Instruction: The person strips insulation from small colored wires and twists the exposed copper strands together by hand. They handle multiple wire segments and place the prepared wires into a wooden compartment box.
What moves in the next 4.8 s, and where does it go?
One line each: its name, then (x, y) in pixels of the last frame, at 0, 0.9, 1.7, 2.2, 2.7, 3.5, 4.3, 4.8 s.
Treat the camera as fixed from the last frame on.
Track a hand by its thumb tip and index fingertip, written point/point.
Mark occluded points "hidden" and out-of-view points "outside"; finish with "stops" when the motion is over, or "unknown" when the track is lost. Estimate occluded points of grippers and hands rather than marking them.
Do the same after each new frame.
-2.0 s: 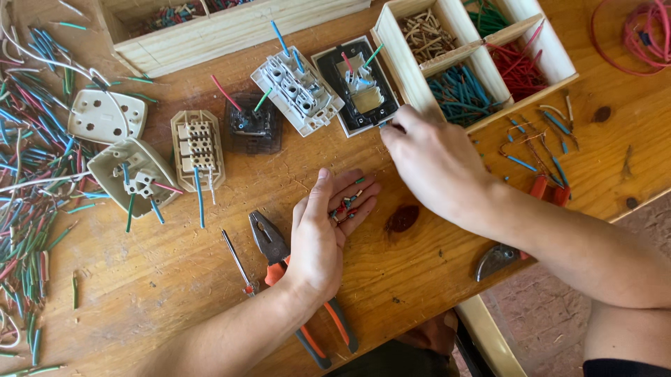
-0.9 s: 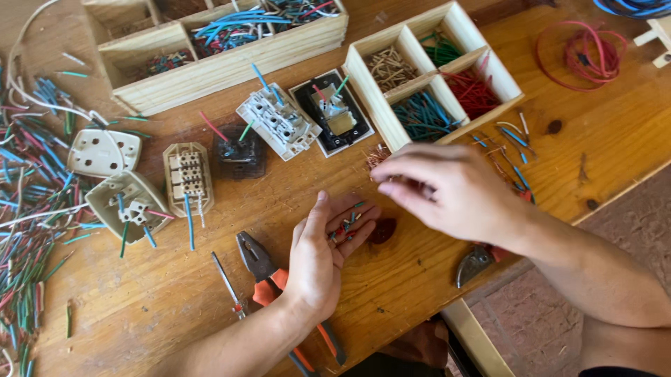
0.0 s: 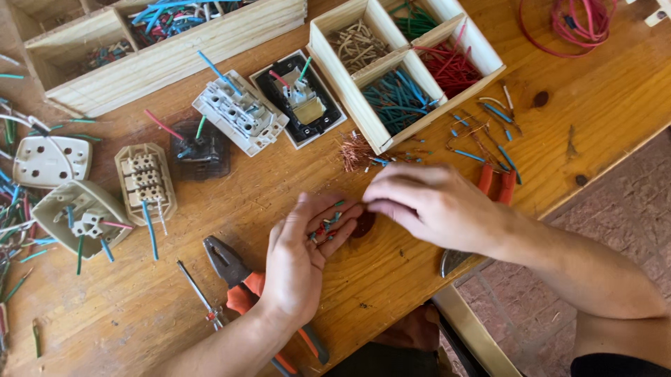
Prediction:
curved blue wire piece: (384, 162) (384, 162) (384, 162) (384, 162) (384, 162) (387, 167) (386, 221) (386, 221)
left hand: (303, 195)/(343, 198) (310, 202)/(342, 202) (310, 201)/(342, 200) (313, 205)/(342, 203) (306, 201)/(342, 201) (306, 200)/(340, 202) (308, 202)/(340, 203) (311, 203)/(342, 202)
right hand: (371, 210)/(366, 200) (389, 183)/(380, 171) (379, 186)/(366, 180) (350, 223)/(339, 221) (395, 157)/(396, 150) (398, 173)/(395, 164) (394, 173)/(386, 167) (389, 186)/(389, 180)

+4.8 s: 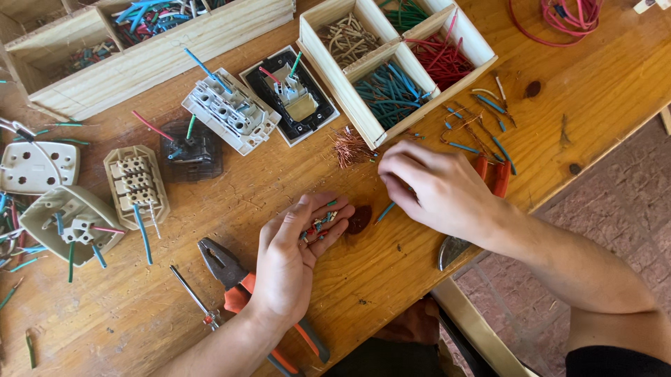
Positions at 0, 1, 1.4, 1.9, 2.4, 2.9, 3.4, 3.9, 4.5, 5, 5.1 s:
bunch of short colored wire bits: (320, 223) (310, 230) (312, 230) (312, 231) (307, 235) (311, 232) (314, 229) (317, 226) (316, 223) (311, 221) (312, 219)
left hand: (305, 199)/(336, 197) (343, 217)/(343, 205) (347, 219)/(346, 203) (349, 221)/(346, 210) (342, 218)/(350, 217) (315, 210)/(320, 213) (316, 206)/(322, 207) (304, 198)/(328, 207) (303, 194)/(328, 204) (301, 193)/(323, 205) (303, 189)/(326, 199)
right hand: (384, 179)/(383, 174) (348, 215)/(343, 194) (348, 216)/(341, 197) (353, 217)/(342, 199) (347, 221)/(342, 198) (365, 172)/(365, 158) (324, 210)/(326, 196) (365, 154)/(360, 157) (407, 157)/(400, 152) (378, 134)/(378, 132) (401, 150)/(395, 146)

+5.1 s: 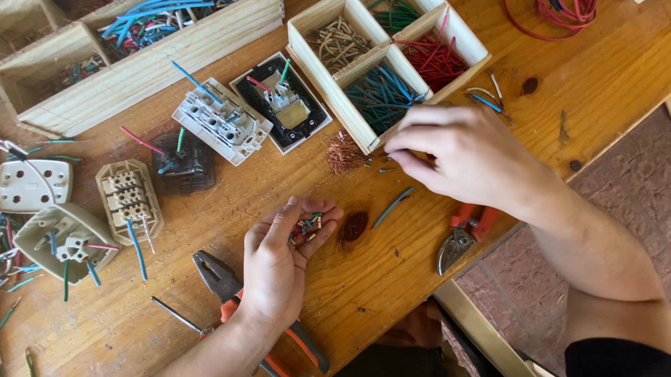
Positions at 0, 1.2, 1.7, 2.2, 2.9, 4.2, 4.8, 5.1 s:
bunch of short colored wire bits: (306, 227) (336, 213) (321, 206) (319, 208) (331, 218) hidden (320, 223) (319, 219)
left hand: (296, 198)/(319, 207) (331, 186)/(355, 191) (313, 183)/(336, 185) (313, 182)/(337, 183) (333, 191)/(351, 192) (338, 199)/(345, 195) (321, 204)/(329, 198) (319, 197)/(330, 196)
right hand: (393, 154)/(388, 151) (356, 190)/(339, 185) (343, 216)/(330, 207) (338, 221)/(340, 213) (350, 195)/(342, 186) (350, 188)/(341, 186) (360, 155)/(341, 144) (377, 150)/(366, 145)

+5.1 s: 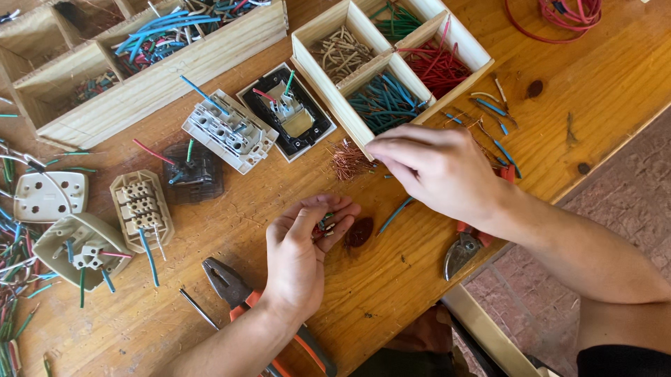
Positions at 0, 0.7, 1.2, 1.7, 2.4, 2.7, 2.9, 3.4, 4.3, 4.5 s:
bunch of short colored wire bits: (324, 225) (323, 223) (325, 223) (328, 224) (333, 225) (335, 229) (342, 228) (325, 228) stops
left hand: (323, 203)/(334, 202) (312, 189)/(343, 196) (311, 188)/(347, 196) (318, 189)/(349, 198) (332, 196)/(353, 200) (336, 199)/(356, 197) (344, 202)/(360, 207) (363, 206)/(366, 204) (338, 200)/(348, 202) (332, 198)/(345, 198)
right hand: (380, 156)/(368, 151) (374, 186)/(382, 175) (396, 166)/(390, 160) (374, 169)/(376, 166) (376, 173)/(375, 176) (365, 186)/(355, 185) (355, 216)/(350, 207) (355, 204)/(341, 203) (369, 187)/(361, 186) (361, 193)/(354, 196)

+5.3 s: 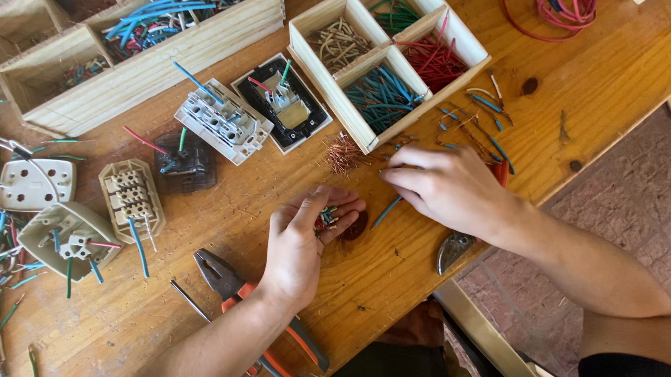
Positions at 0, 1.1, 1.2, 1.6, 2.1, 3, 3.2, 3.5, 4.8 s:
bunch of short colored wire bits: (326, 219) hidden hidden (320, 214) (315, 213) (339, 205) (355, 213) hidden (310, 215)
left hand: (325, 188)/(350, 194) (347, 196)/(358, 197) (352, 198)/(361, 200) (314, 180)/(330, 182) (313, 189)/(327, 186) (340, 180)/(354, 179) (355, 185)/(375, 192) (355, 191)/(369, 187) (310, 189)/(321, 186)
right hand: (400, 180)/(387, 180) (374, 189)/(350, 201) (375, 185)/(354, 196) (344, 169)/(318, 174) (355, 133)/(345, 131) (387, 197)/(387, 183) (372, 190)/(375, 189) (364, 181)/(361, 179) (357, 155)/(347, 161)

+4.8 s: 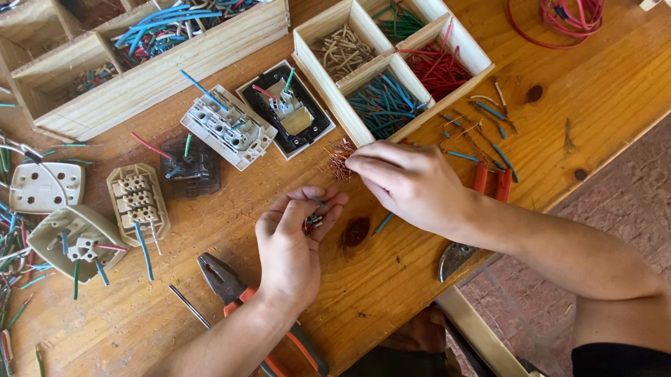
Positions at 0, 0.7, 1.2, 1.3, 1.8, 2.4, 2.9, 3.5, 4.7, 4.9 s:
bunch of short colored wire bits: (312, 221) (350, 218) (349, 218) (349, 222) (358, 216) (350, 219) (344, 221) (351, 218) (344, 221) (346, 225)
left hand: (313, 196)/(324, 192) (358, 191)/(361, 192) (354, 191)/(364, 195) (358, 193)/(368, 196) (359, 194)/(376, 198) (361, 204)/(374, 212) (351, 196)/(358, 191) (359, 194)/(367, 193) (349, 198)/(360, 197) (353, 207)/(364, 200)
right hand: (360, 164)/(351, 169) (417, 165)/(402, 157) (409, 165)/(405, 153) (403, 178)/(402, 174) (371, 209)/(366, 199) (390, 164)/(383, 156) (413, 146)/(415, 142) (410, 171)/(409, 168) (379, 164)/(363, 153) (370, 153)/(363, 146)

